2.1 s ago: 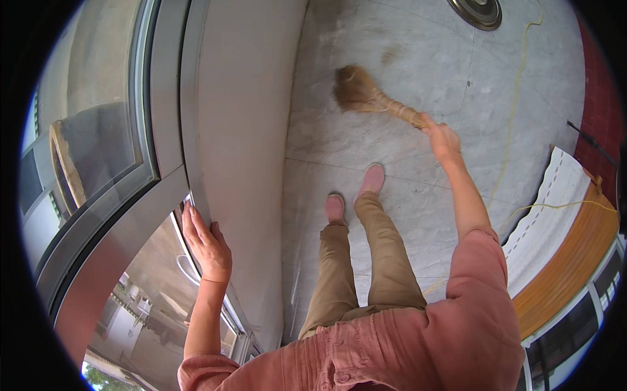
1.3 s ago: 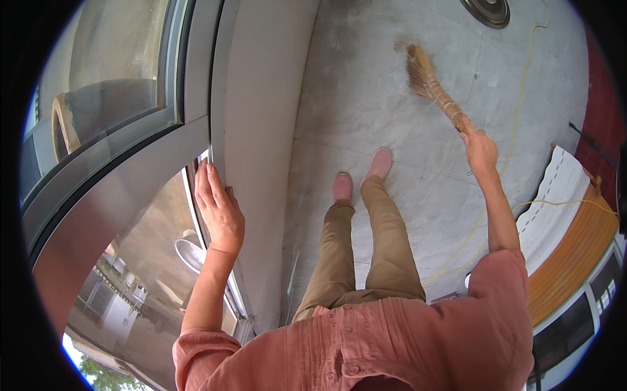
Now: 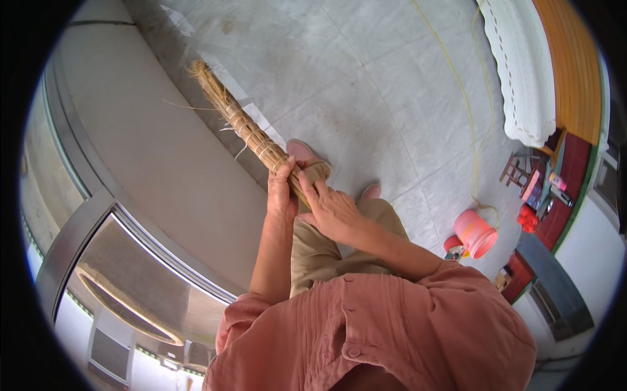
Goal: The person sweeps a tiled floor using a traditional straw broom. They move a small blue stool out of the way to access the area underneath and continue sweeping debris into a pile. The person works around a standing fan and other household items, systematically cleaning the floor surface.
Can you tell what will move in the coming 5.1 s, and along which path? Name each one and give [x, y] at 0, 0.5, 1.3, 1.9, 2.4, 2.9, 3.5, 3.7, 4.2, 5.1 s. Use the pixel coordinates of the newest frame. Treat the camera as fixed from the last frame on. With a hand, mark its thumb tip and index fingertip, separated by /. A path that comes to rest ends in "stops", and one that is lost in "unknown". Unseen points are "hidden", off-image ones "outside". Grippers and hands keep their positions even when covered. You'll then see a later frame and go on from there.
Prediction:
straw hand broom: [251, 133] [400, 181] [344, 127] [371, 168] [406, 160] [379, 91] [356, 67] [399, 74] [328, 47] outside
left hand: [288, 158]/[291, 157] [383, 205]/[371, 195] [325, 213]/[323, 205] [318, 215]/[317, 206] [319, 210]/[318, 203] [325, 197]/[323, 190] [345, 181]/[340, 178] [355, 181]/[351, 181] [350, 172]/[348, 173] [396, 122]/[393, 124]
right hand: [303, 216]/[307, 176] [404, 221]/[404, 203] [338, 157]/[349, 142] [349, 176]/[354, 176] [395, 175]/[402, 170] [376, 120]/[386, 108] [355, 88]/[363, 77] [401, 99]/[406, 89] [327, 61]/[332, 56] [384, 11]/[381, 12]

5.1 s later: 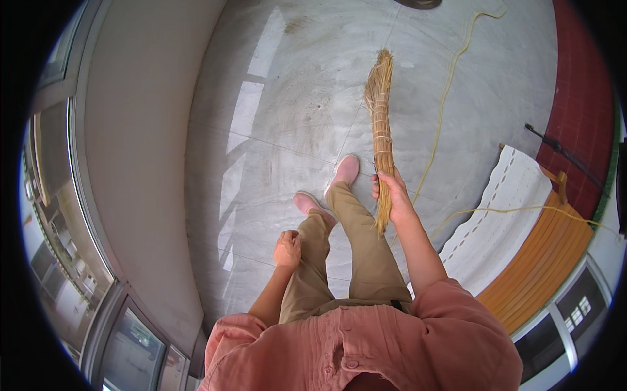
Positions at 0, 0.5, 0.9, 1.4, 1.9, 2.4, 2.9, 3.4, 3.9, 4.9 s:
straw hand broom: [381, 135] [281, 239] [332, 97] [336, 165] [348, 79] [341, 27] [281, 67] [279, 7] outside outside
left hand: [299, 236]/[297, 234] [325, 280]/[304, 264] [340, 267]/[314, 256] [333, 266]/[326, 267] [336, 252]/[331, 255] [274, 211]/[271, 205] unknown
right hand: [380, 171]/[381, 166] [295, 258]/[298, 237] [363, 108]/[367, 91] [354, 166]/[350, 151] [374, 97]/[373, 83] [365, 37]/[370, 32] [299, 60]/[308, 56] [299, 9]/[305, 12] outside outside

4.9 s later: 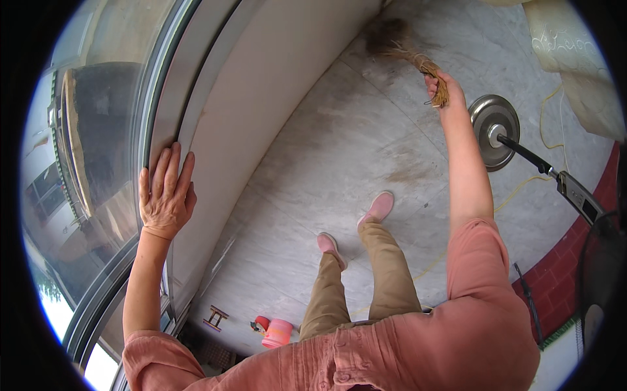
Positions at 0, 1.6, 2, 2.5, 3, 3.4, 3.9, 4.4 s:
straw hand broom: [415, 60] [405, 126] [428, 180] [404, 244] [449, 230] [428, 177] [420, 181] [416, 191]
left hand: [185, 184]/[189, 152] [186, 189]/[190, 155] [187, 188]/[192, 156] [178, 180]/[184, 151] [173, 187]/[179, 155] [201, 195]/[209, 160] [300, 210]/[309, 166] [300, 206]/[310, 165]
right hand: [436, 70]/[430, 70] [424, 150]/[430, 139] [408, 233]/[419, 219] [395, 240]/[393, 245] [434, 234]/[440, 234] [409, 193]/[422, 193] [408, 169]/[411, 175] [391, 203]/[398, 202]

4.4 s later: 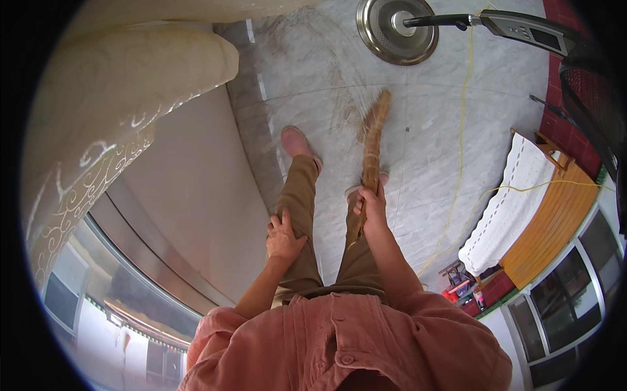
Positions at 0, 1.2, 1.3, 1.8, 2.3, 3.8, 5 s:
straw hand broom: [372, 154] [370, 133] [374, 176] [334, 102] [356, 93] [299, 6] outside
cream patterned curtain: [106, 108] [106, 108] [106, 108] [106, 108] [106, 108] hidden [40, 171]
left hand: [304, 239]/[284, 209] [304, 237]/[286, 208] [303, 237]/[286, 208] [303, 233]/[287, 203] [330, 205]/[311, 177] unknown
right hand: [359, 184]/[367, 174] [361, 168]/[365, 161] [362, 189]/[365, 188] [330, 143]/[335, 136] [362, 126]/[364, 121] [324, 11]/[332, 2] outside

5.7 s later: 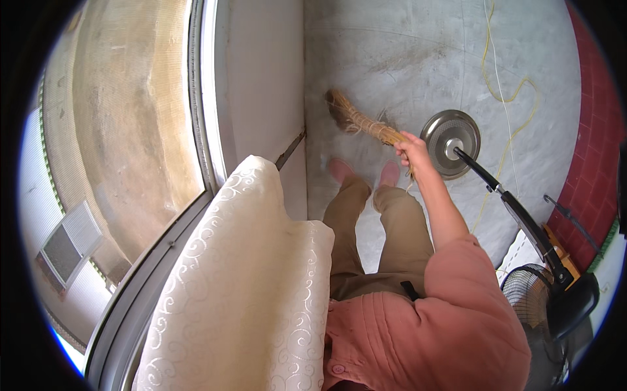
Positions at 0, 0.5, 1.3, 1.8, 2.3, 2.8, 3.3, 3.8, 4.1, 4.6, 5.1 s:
straw hand broom: [368, 125] [344, 86] [374, 50] [402, 27] outside outside outside outside [474, 0] [454, 64] [406, 161]
cream patterned curtain: [240, 288] [232, 287] [218, 287] [224, 302] [224, 307] [388, 357] stops
left hand: [281, 238]/[269, 226] [291, 203]/[281, 192] [303, 163]/[292, 160] [306, 217]/[296, 217] [306, 236]/[297, 239] [302, 90]/[294, 89] outside outside [470, 2]/[461, 9] outside outside
right hand: [401, 140]/[407, 127] [372, 93]/[378, 84] [389, 76]/[396, 70] [414, 51]/[419, 47] [390, 8]/[397, 8] outside outside outside [472, 6]/[477, 17] [451, 62]/[441, 76] [398, 141]/[395, 145]

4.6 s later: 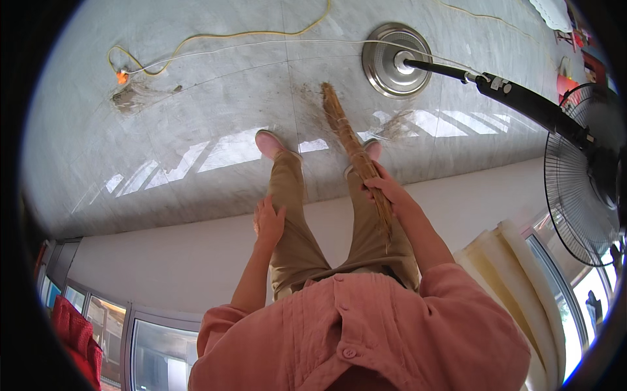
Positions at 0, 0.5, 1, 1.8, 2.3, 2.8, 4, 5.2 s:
straw hand broom: [355, 152] [422, 134] [426, 161] [372, 146] [384, 158] [398, 183] [296, 110] [331, 158]
left hand: [284, 209]/[272, 197] [282, 210]/[275, 197] [276, 211]/[271, 199] [267, 202]/[263, 191] [260, 206]/[258, 196] [256, 204]/[256, 193] [246, 205]/[245, 198] [209, 215]/[208, 206]
right hand: [367, 179]/[368, 161] [406, 144]/[408, 142] [418, 170]/[421, 168] [361, 165]/[369, 158] [366, 171]/[364, 171] [387, 186]/[385, 186] [283, 139]/[299, 128] [305, 170]/[319, 167]

